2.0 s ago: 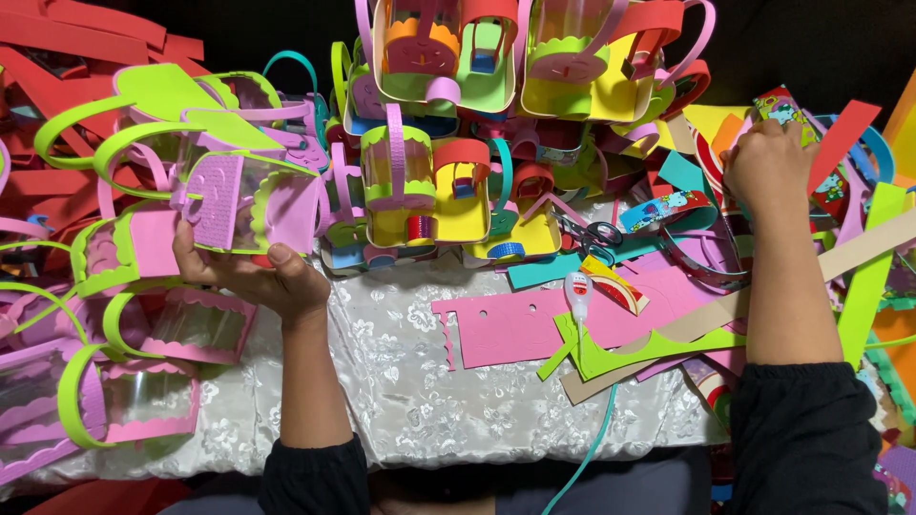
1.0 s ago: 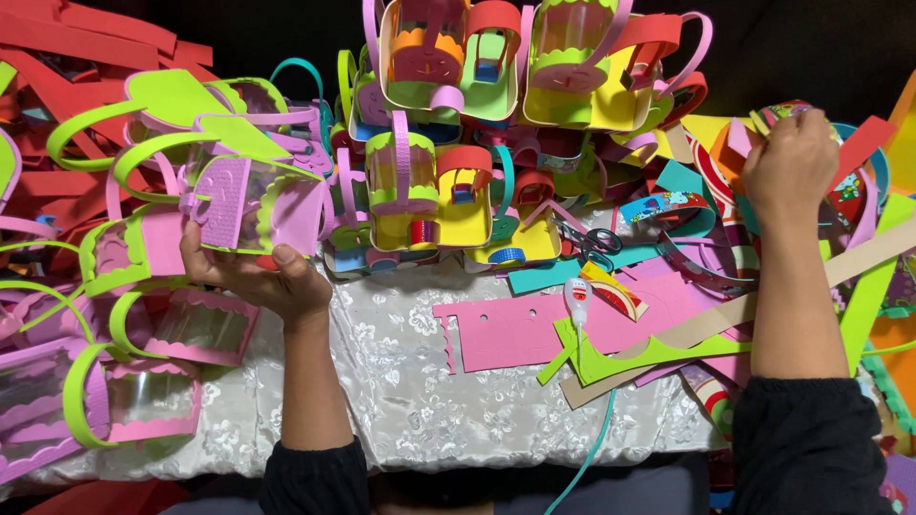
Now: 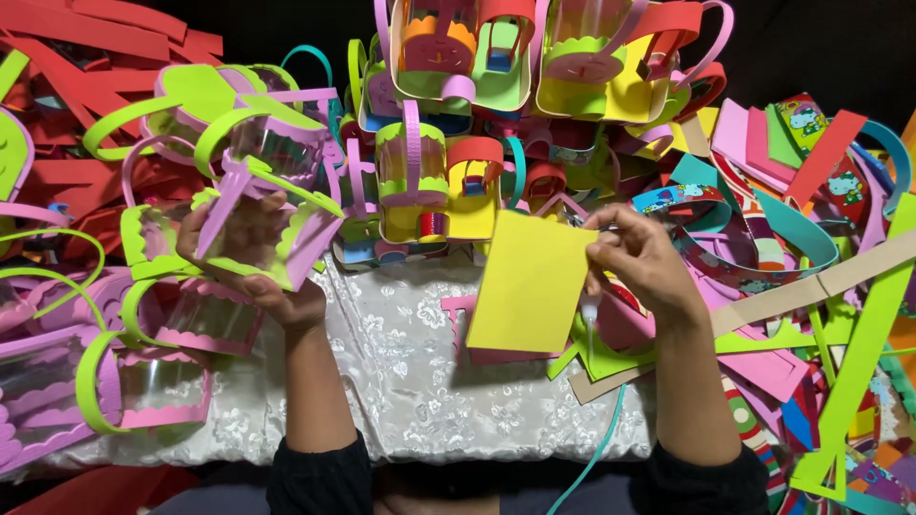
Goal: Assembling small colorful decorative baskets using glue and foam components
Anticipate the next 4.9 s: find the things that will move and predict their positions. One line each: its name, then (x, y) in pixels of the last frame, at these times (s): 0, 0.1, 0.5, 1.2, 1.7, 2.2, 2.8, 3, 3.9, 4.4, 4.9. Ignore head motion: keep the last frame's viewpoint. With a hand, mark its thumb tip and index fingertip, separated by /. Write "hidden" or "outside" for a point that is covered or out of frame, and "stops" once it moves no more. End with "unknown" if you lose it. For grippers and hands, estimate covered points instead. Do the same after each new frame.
pink and lime foam basket with clear sides: (265, 226) (249, 228) (296, 247) (218, 261) (243, 271) (370, 268) (511, 285) (514, 285) (590, 238) (505, 313) (472, 322)
yellow foam square: (530, 283) (515, 299) (490, 333) (472, 336) (501, 330) (457, 342) (463, 359) (463, 359) (483, 353) (492, 363) (492, 363)
left hand: (238, 259)/(179, 218) (235, 283)/(153, 247) (302, 294)/(206, 278) (309, 292)/(237, 271) (355, 302)/(293, 275) (424, 317)/(370, 284) (501, 320)/(491, 298) (494, 316)/(493, 280) (439, 379)/(442, 319) (438, 275)/(484, 316) (451, 365)/(458, 270)
right hand: (591, 250)/(580, 228) (569, 267)/(558, 246) (538, 295)/(527, 280) (531, 320)/(533, 315) (547, 301)/(542, 288) (493, 366)/(485, 331) (555, 308)/(519, 249) (557, 307)/(522, 245) (632, 282)/(609, 221) (540, 342)/(509, 261) (579, 273)/(600, 265)

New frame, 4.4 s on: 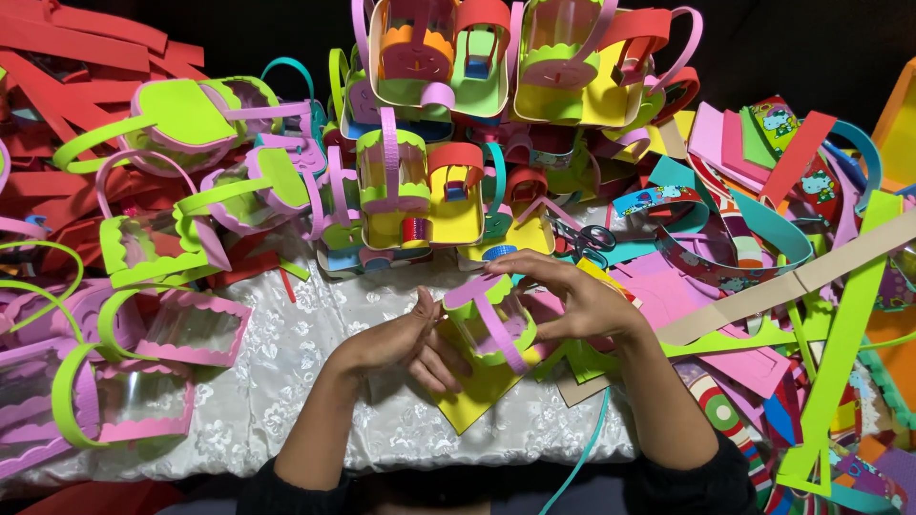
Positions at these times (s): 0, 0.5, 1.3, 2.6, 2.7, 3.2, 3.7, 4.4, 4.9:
pink and lime foam basket with clear sides: (488, 318) (455, 327) (454, 330) (475, 304) stops
small white glue bottle: (569, 299) (569, 299) (606, 259) (555, 281) (555, 282) (559, 284) (564, 284) (572, 286) (576, 288)
left hand: (420, 282)/(469, 321) (434, 371)/(441, 277) (432, 379)/(448, 293) (462, 361)/(451, 266) stops
right hand: (523, 345)/(490, 267) (562, 277)/(583, 268) (592, 247)/(586, 247) (566, 272)/(552, 264) (566, 274)/(553, 265) (570, 281)/(557, 267) (579, 284)/(565, 267) (591, 287)/(578, 268) (592, 291)/(581, 271)

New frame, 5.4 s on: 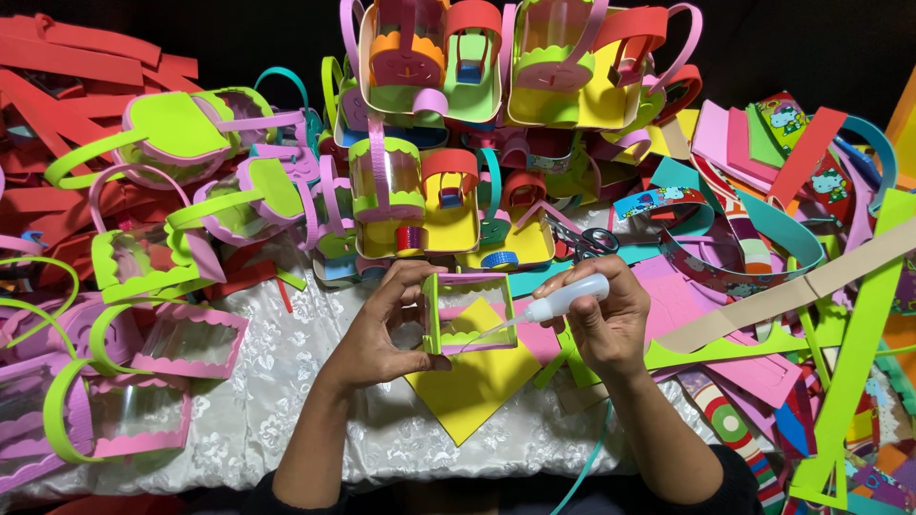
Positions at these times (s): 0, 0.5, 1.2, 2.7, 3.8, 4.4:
pink and lime foam basket with clear sides: (471, 312) (473, 314) (471, 313) (456, 306) (447, 303) (444, 302)
small white glue bottle: (568, 299) (563, 302) (564, 304) (584, 300) (598, 295) (603, 293)
left hand: (454, 373)/(443, 273) (457, 373)/(446, 276) (455, 374)/(444, 274) (442, 366)/(425, 268) (431, 364)/(413, 269) (427, 364)/(410, 268)
right hand: (585, 300)/(575, 279) (582, 306)/(570, 284) (584, 312)/(574, 288) (608, 309)/(596, 284) (623, 301)/(610, 277) (631, 295)/(617, 272)

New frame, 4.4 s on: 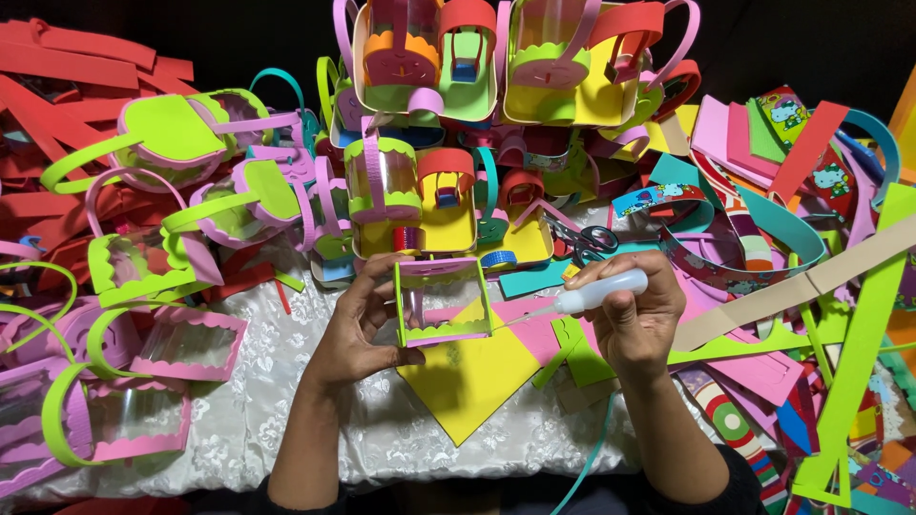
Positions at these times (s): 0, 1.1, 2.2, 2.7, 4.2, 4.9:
pink and lime foam basket with clear sides: (442, 302) (476, 350) (471, 345) (467, 342) (459, 336) (453, 332)
left hand: (425, 364)/(408, 268) (450, 398)/(461, 303) (444, 396)/(453, 300) (439, 393)/(447, 296) (433, 385)/(437, 287) (429, 386)/(432, 284)
right hand: (628, 293)/(615, 271) (609, 295)/(601, 269) (611, 297)/(606, 272) (616, 295)/(611, 270) (630, 290)/(623, 266) (636, 285)/(628, 260)

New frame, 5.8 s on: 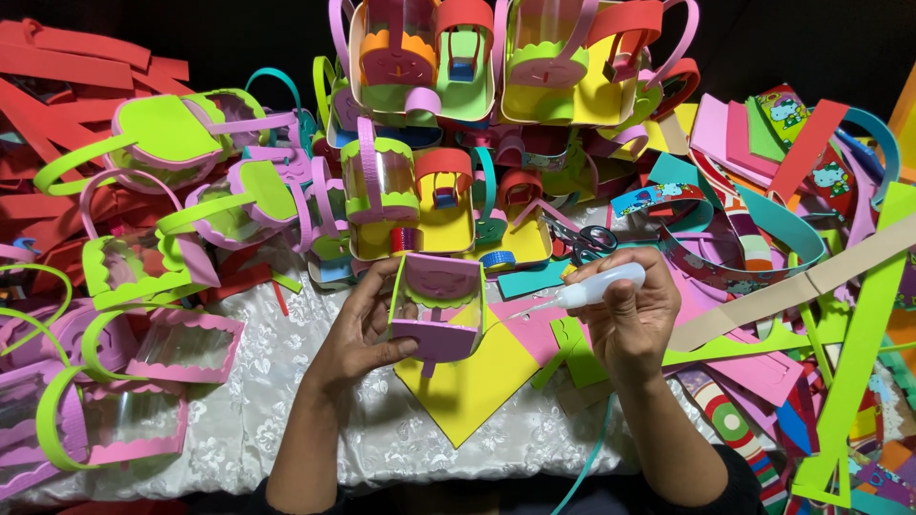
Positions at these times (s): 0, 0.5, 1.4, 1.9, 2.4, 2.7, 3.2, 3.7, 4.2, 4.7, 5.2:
pink and lime foam basket with clear sides: (438, 306) (442, 315) (445, 319) (447, 319) (447, 320) (448, 320) (452, 324) (463, 318) (468, 324) (472, 326) (467, 315)
small white glue bottle: (601, 286) (607, 285) (601, 292) (602, 297) (609, 308) (606, 312) (594, 280) (562, 309) (554, 309) stops
left hand: (418, 349)/(412, 265) (419, 336)/(432, 270) (424, 331)/(449, 273) (422, 329)/(450, 277) (424, 332)/(451, 278) (423, 334)/(449, 278) (431, 341)/(450, 279) (452, 353)/(450, 285) (456, 364)/(455, 290) (461, 371)/(457, 293) (461, 349)/(451, 279)
right hand: (631, 282)/(612, 265) (638, 286)/(619, 265) (629, 299)/(618, 273) (631, 307)/(619, 280) (639, 325)/(629, 293) (636, 331)/(627, 298) (608, 278)/(613, 271) (515, 325)/(572, 290) (507, 328)/(563, 292) (510, 327)/(567, 293) (510, 319)/(560, 290)

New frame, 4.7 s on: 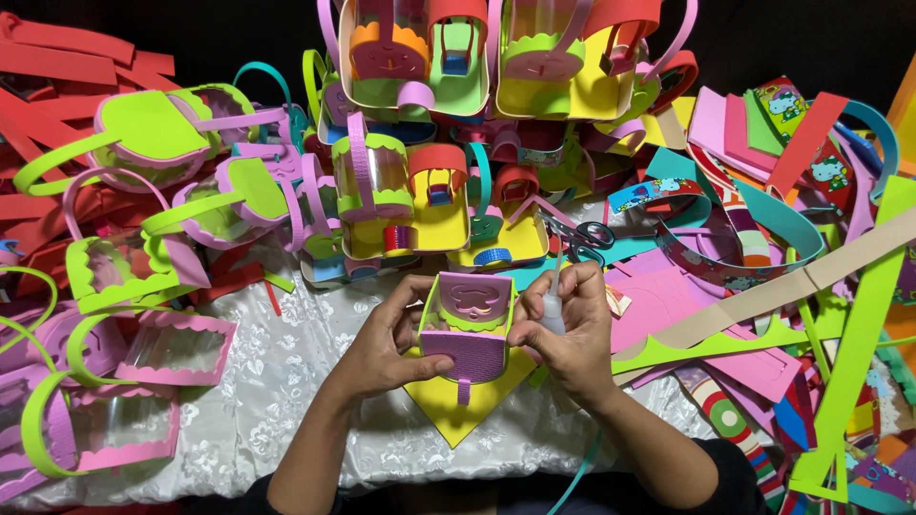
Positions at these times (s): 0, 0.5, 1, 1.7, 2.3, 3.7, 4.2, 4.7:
pink and lime foam basket with clear sides: (467, 326) (462, 315) (458, 314) (457, 311) (459, 316) (450, 304) (441, 293) (503, 273)
left hand: (456, 372)/(451, 292) (456, 350)/(446, 278) (454, 353)/(440, 281) (453, 357)/(433, 278) (456, 364)/(436, 281) (446, 362)/(426, 271) (415, 290)/(439, 290) (431, 382)/(417, 331)
right hand: (506, 327)/(563, 292) (506, 319)/(556, 289) (501, 327)/(547, 294) (502, 330)/(547, 293) (506, 327)/(548, 294) (552, 293)/(568, 278) (489, 310)/(458, 338) (516, 315)/(534, 238)

